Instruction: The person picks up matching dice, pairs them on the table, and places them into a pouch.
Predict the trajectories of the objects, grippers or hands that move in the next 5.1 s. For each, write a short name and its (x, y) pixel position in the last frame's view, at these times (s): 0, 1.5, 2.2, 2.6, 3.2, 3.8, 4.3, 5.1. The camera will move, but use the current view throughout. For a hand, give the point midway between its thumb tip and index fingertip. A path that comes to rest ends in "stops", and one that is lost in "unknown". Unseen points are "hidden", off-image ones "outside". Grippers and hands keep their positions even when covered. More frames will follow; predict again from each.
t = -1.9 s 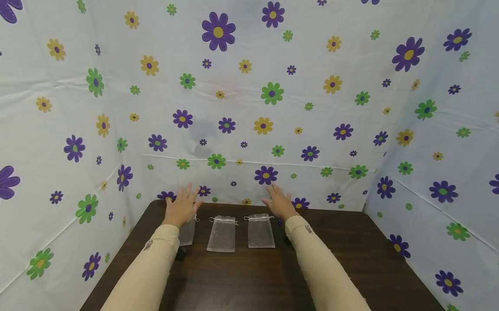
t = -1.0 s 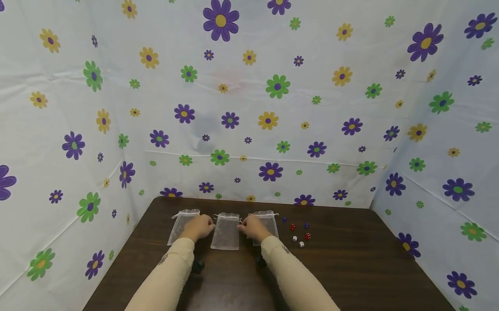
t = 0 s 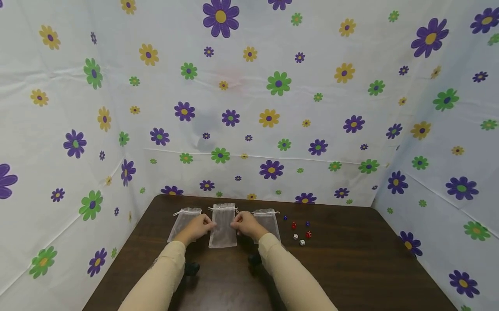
left hand: (211, 227) (213, 236) (213, 239) (213, 238) (215, 221) (218, 232) stops
right hand: (232, 227) (237, 238) (236, 241) (236, 240) (235, 241) (236, 241) (236, 241) (240, 236)

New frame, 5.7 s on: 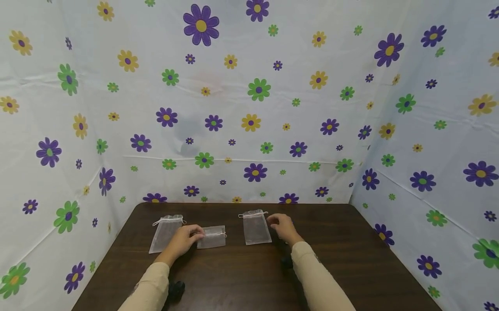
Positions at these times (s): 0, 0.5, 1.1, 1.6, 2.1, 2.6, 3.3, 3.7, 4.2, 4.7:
white die: (287, 241) (287, 241) (287, 241) (287, 241) (287, 241) (287, 238) (282, 233) (278, 231) hidden hidden
right hand: (269, 225) (279, 237) (272, 234) (271, 235) (279, 230) (283, 240) (280, 235) (277, 231) (273, 232) (272, 234)

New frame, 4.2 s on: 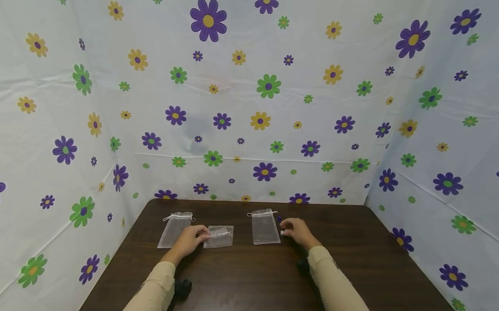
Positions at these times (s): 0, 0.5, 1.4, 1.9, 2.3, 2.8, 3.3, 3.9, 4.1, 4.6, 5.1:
white die: (282, 232) (282, 233) (280, 232) (279, 232) (276, 226) (255, 218) (234, 211) (221, 225) (217, 247) stops
right hand: (282, 233) (281, 235) (278, 235) (279, 234) (275, 227) (254, 220) (231, 212) (218, 222) (219, 223) (226, 223) (243, 220)

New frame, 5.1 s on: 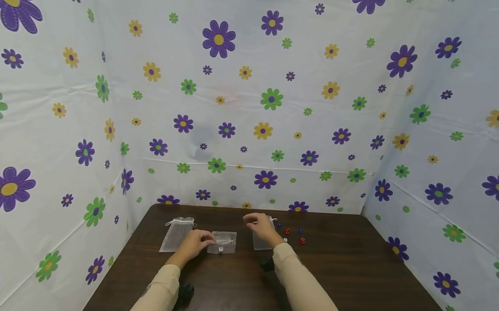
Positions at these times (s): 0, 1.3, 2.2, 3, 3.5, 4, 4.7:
white die: (285, 240) (280, 239) (279, 239) (276, 237) (253, 231) (239, 232) (224, 249)
right hand: (245, 224) (280, 243) (280, 242) (275, 239) (253, 233) (240, 234) (222, 226)

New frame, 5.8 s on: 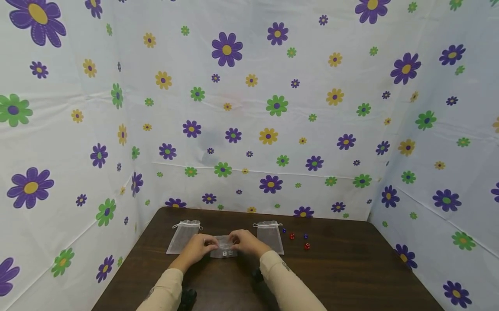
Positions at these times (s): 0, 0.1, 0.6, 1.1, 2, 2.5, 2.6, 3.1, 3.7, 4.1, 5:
left hand: (217, 249) (217, 249) (217, 241) (218, 232) (215, 227) (211, 229) (210, 229) (209, 230) (207, 228) (206, 229) (202, 226)
right hand: (227, 249) (228, 251) (232, 242) (233, 233) (234, 227) (237, 228) (238, 228) (241, 229) (245, 227) stops

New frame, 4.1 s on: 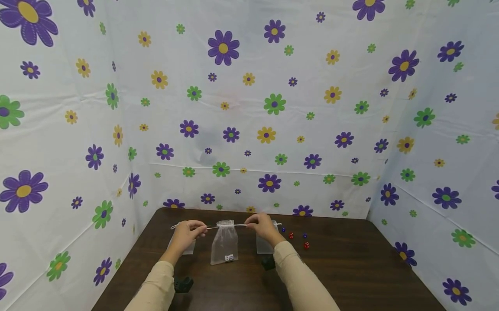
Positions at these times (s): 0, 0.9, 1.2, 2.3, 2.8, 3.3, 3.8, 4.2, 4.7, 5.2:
left hand: (204, 230) (200, 227) (199, 229) (213, 234) (199, 236) (230, 236) (244, 240) (246, 245) stops
right hand: (245, 227) (247, 227) (252, 228) (276, 235) (276, 237) (276, 241) (272, 246) (271, 249) stops

